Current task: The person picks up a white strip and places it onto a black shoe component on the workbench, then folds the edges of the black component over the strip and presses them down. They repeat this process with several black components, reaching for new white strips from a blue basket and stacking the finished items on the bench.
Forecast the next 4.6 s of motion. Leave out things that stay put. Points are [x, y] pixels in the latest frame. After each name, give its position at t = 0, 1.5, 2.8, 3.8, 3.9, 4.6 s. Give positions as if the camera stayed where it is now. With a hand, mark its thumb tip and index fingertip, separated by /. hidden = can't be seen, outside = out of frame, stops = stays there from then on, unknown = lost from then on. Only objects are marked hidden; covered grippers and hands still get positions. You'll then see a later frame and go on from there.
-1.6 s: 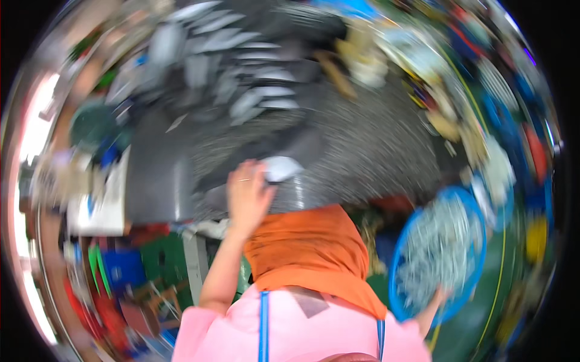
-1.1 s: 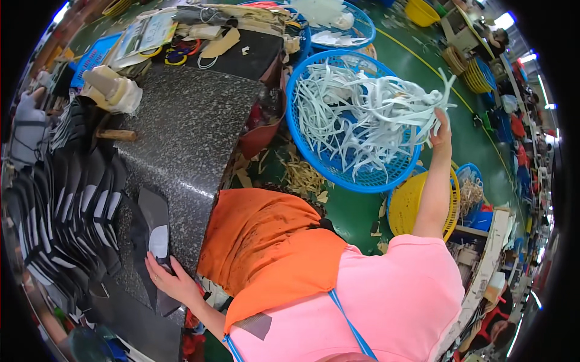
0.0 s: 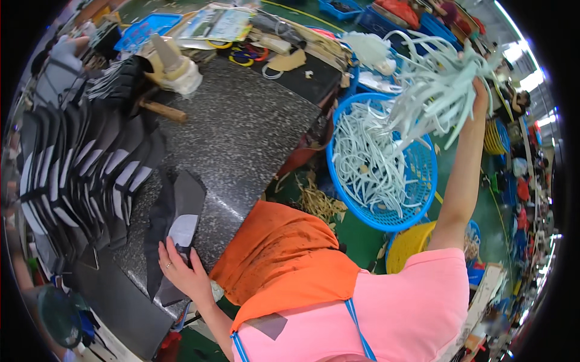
bunch of white strips: [440, 83] [259, 67] [262, 68] [274, 66] [274, 68] [281, 62]
left hand: [189, 250]/[166, 239] [237, 208]/[227, 186] [241, 192]/[232, 170] [224, 204]/[210, 181] [220, 207]/[205, 185] [219, 264]/[199, 237]
right hand: [470, 73]/[460, 59] [207, 93]/[211, 87] [220, 100]/[223, 91] [200, 59]/[204, 48] [202, 63]/[207, 58] [249, 71]/[250, 62]

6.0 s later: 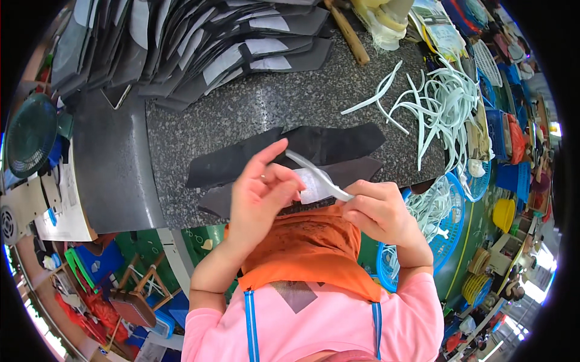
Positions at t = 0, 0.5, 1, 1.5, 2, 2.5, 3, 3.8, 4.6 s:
black shoe component: [290, 170] [290, 170] [290, 170] [290, 170] [290, 170] [290, 170] [270, 173] [288, 191] [294, 192]
white strip: [319, 176] [288, 215] [273, 189] [275, 187] [291, 179] [308, 172] [281, 178] hidden [345, 166]
left hand: [295, 186]/[286, 145] [254, 196]/[256, 178] [232, 189]/[229, 186] [249, 217]/[247, 189] [301, 218]/[302, 188] [309, 210]/[320, 172] [296, 207]/[296, 196] [256, 218]/[257, 204] [218, 226]/[217, 217]
right hand: [342, 215]/[348, 210] [329, 258]/[334, 244] [306, 189]/[315, 185] [305, 186]/[315, 182] [333, 177]/[337, 174] [346, 164]/[360, 162] [307, 154]/[307, 124] [281, 216]/[263, 192] [270, 219]/[269, 212]

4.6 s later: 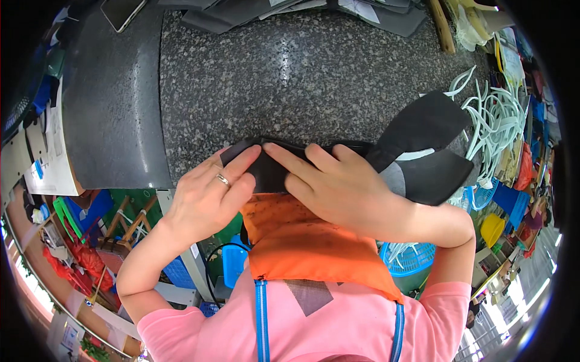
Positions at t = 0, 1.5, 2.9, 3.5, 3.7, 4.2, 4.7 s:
black shoe component: [340, 163] [344, 155] [348, 160] [349, 161] [351, 164] [333, 149] [339, 131]
left hand: [241, 190]/[243, 180] [353, 184]/[376, 164] [337, 187]/[343, 173] [328, 191]/[344, 175] [330, 192]/[344, 180] [298, 189]/[171, 126] [306, 169]/[319, 147]
right hand: [312, 192]/[313, 184] [405, 165]/[410, 149] [365, 179]/[361, 169] [367, 190]/[364, 183] [385, 195]/[382, 181] [368, 199]/[373, 188] [339, 170]/[339, 148]

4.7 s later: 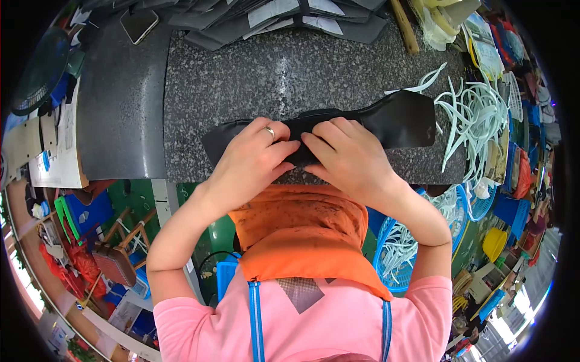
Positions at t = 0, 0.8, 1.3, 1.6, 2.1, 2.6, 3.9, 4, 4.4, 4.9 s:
black shoe component: [313, 131] [322, 140] [322, 134] [323, 136] [321, 133] [231, 134] [132, 123] stops
white strip: hidden hidden hidden hidden hidden hidden [309, 191] [299, 167] [295, 146] [303, 141]
left hand: [285, 168]/[295, 146] [258, 182]/[279, 162] [308, 169]/[322, 151] [307, 168]/[324, 153] [304, 161]/[320, 150] [211, 160]/[197, 126] [302, 204]/[303, 181] [267, 178]/[270, 168] [244, 148]/[236, 141] [277, 178]/[271, 144]
right hand: [316, 168]/[314, 146] [327, 182]/[312, 159] [340, 156]/[339, 150] [341, 158]/[337, 151] [340, 160]/[338, 141] [326, 149]/[319, 136] [320, 191]/[328, 182] [316, 171]/[326, 162] [320, 150]/[331, 146] [331, 135]/[348, 136]

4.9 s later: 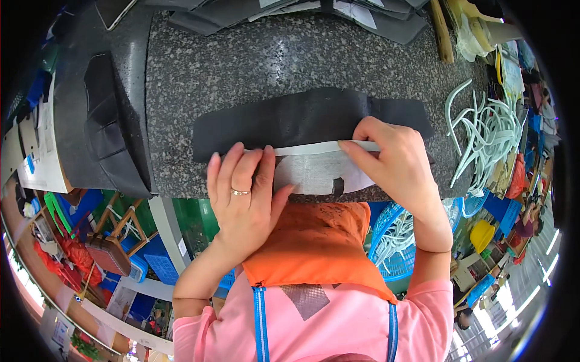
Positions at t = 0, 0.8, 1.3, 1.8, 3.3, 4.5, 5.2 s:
black shoe component: [313, 138] [313, 138] [303, 140] [317, 170] [324, 165] [330, 157] [333, 159]
white strip: [313, 148] [339, 146] [291, 152] [392, 143] hidden hidden hidden
left hand: [280, 185]/[276, 152] [333, 187]/[352, 148] [289, 185]/[292, 171] [239, 183]/[220, 158] [342, 190]/[353, 176] [307, 196]/[326, 176] [309, 192]/[330, 176]
right hand: [346, 145]/[363, 147] [389, 145]/[405, 140] [320, 153]/[321, 112] [320, 198]/[308, 187] [393, 150]/[400, 134] [344, 175]/[345, 168] [356, 182]/[356, 174]

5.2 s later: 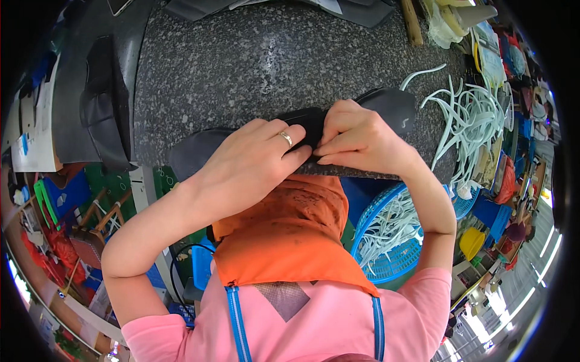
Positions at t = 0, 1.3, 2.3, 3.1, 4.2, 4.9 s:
black shoe component: [304, 134] [307, 135] [98, 64] [83, 87] stops
black shoe component: hidden hidden hidden [280, 98] [278, 110] [278, 110]
white strip: [415, 74] [415, 74] [417, 74] [327, 160] [264, 107] [294, 107]
left hand: [280, 167]/[301, 151] [283, 158]/[300, 146] [112, 72]/[80, 63] [280, 177]/[288, 138] [243, 166]/[240, 123] [293, 164]/[301, 129]
right hand: [328, 158]/[327, 149] [317, 169]/[315, 150] [401, 109]/[395, 95] [331, 163]/[340, 157] [308, 114]/[324, 115] [350, 125]/[352, 122]

